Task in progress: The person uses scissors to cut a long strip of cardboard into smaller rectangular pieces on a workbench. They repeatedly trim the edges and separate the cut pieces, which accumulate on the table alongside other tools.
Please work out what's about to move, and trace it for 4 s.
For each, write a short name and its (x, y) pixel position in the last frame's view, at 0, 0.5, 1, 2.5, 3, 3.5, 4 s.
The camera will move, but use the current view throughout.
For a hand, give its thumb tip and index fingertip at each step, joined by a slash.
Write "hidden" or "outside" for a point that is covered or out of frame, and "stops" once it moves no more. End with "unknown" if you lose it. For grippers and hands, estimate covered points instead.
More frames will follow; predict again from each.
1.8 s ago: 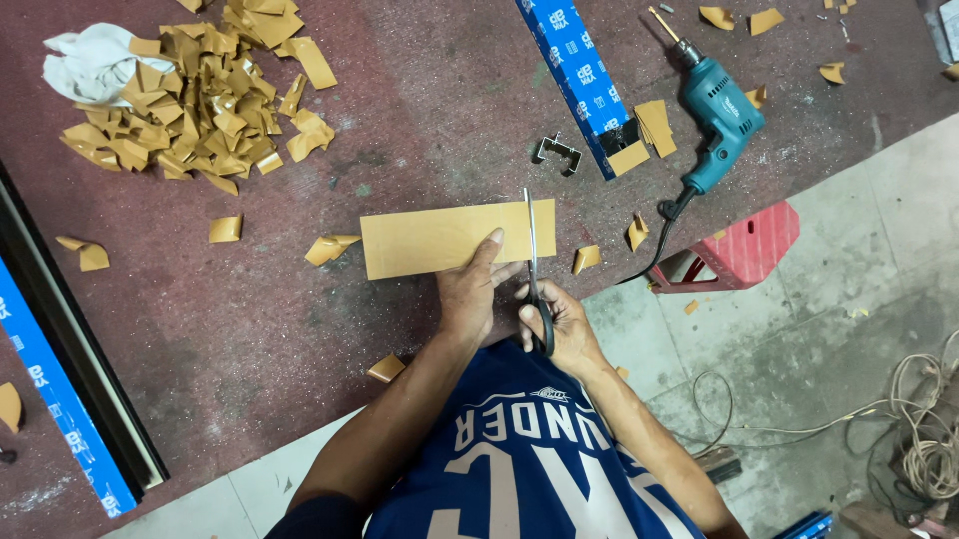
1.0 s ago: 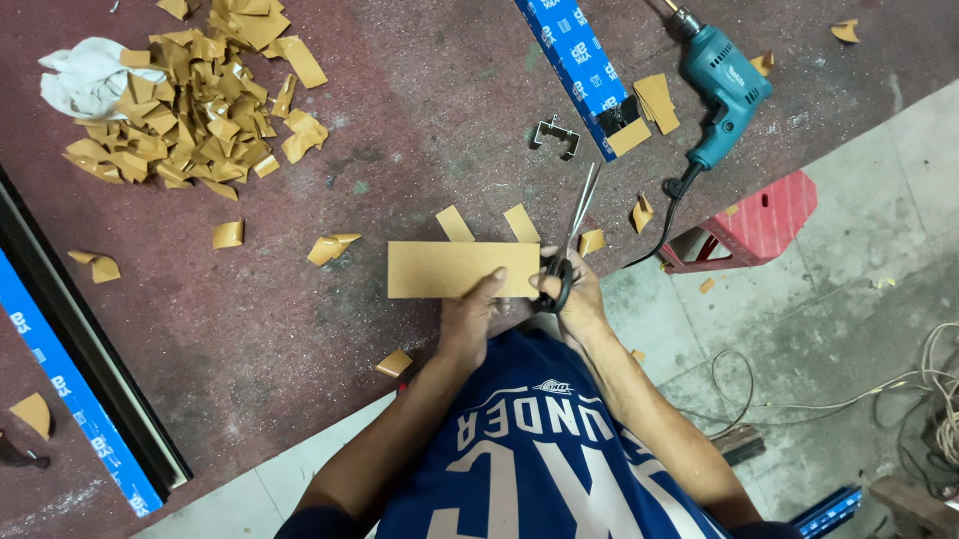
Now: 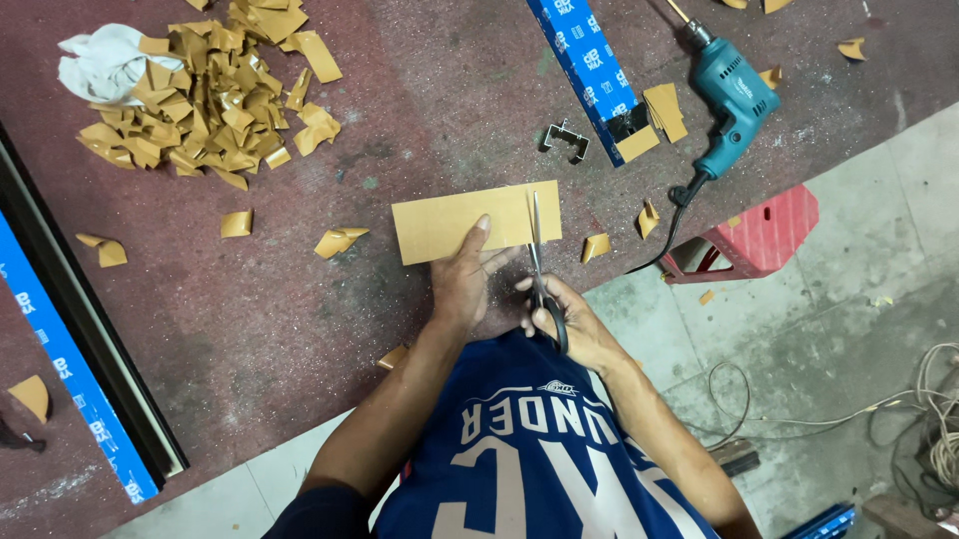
long tan cardboard strip: (475, 222) (474, 222) (472, 222) (471, 221) (473, 223) (473, 226) (436, 243)
left hand: (487, 221)/(478, 211) (485, 222)/(474, 211) (483, 222)/(471, 209) (484, 223)/(473, 209) (485, 223)/(473, 208) (484, 225)/(473, 212) (457, 237)/(444, 231)
right hand: (532, 314)/(517, 288) (533, 308)/(517, 285) (534, 306)/(516, 284) (529, 306)/(517, 288) (528, 303)/(517, 287) (523, 299)/(516, 287) (524, 289)/(524, 277)

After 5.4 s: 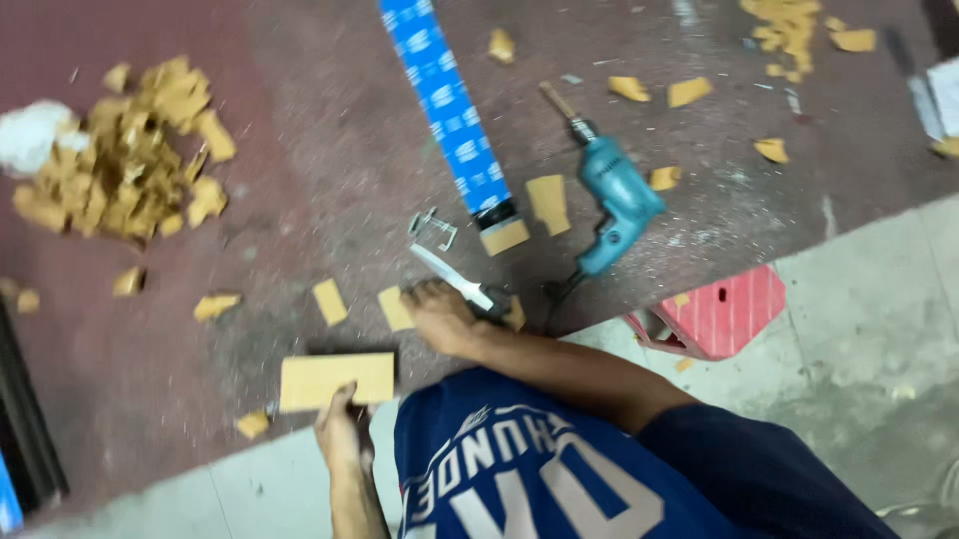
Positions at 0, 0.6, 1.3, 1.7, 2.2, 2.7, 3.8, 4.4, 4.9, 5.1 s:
long tan cardboard strip: (337, 380) (336, 410) (322, 462) (265, 468) (251, 380) (404, 287) (394, 290) (728, 68) (659, 171) hidden
stack of cut cardboard rectangles: (548, 204) (548, 204) (548, 204) (548, 204) (548, 204) (547, 202) hidden (402, 310) (401, 328) (401, 328)
small cardboard rectangle: (330, 301) (330, 301) (330, 301) (316, 295) (367, 319) hidden hidden hidden hidden hidden
small cardboard rectangle: (396, 308) (394, 307) (383, 298) (381, 312) (378, 332) hidden hidden hidden hidden hidden
left hand: (352, 385)/(350, 382) (352, 410)/(349, 410) (359, 434)/(360, 429) (312, 438)/(316, 431) (298, 380)/(297, 381) (415, 309)/(408, 302) (408, 316)/(394, 304) (446, 317)/(436, 303) (430, 415)/(429, 426) (364, 469)/(357, 452)
right hand: (419, 328)/(406, 296) (393, 303)/(397, 284) (380, 309)/(377, 295) (322, 313)/(320, 286) (353, 336)/(353, 315) (547, 209)/(568, 194) (443, 261)/(431, 238) (698, 107)/(727, 98) (439, 307)/(433, 294) (386, 369)/(376, 354)

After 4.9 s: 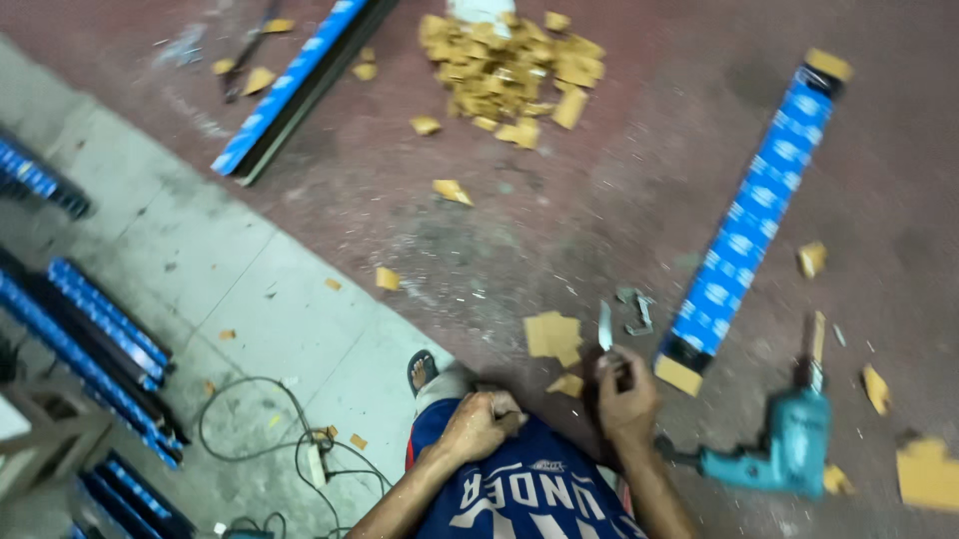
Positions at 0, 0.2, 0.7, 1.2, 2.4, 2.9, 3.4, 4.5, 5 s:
black-handled scissors: (605, 337) (605, 337) (605, 337) (605, 337) (605, 337) (605, 337) (604, 358) (501, 288) (493, 274)
blue film-wrapped aluminium profile: (300, 78) (300, 78) (300, 78) (275, 36) (204, 68) (315, 206) (353, 247) (348, 229) (325, 222)
left hand: (522, 416)/(515, 422) (438, 393)/(441, 376) (227, 414)/(230, 407) (223, 372)/(224, 367) (196, 193)/(230, 169) (302, 227)/(339, 199) (360, 274)/(382, 244) (364, 258)/(381, 236) (365, 270)/(389, 228)
right hand: (610, 361)/(614, 348) (522, 352)/(526, 335) (299, 276)/(319, 256) (203, 135)/(252, 122) (234, 257)/(260, 202) (509, 354)/(524, 354) (590, 367)/(605, 370) (502, 290)/(504, 290) (492, 279)/(492, 276)

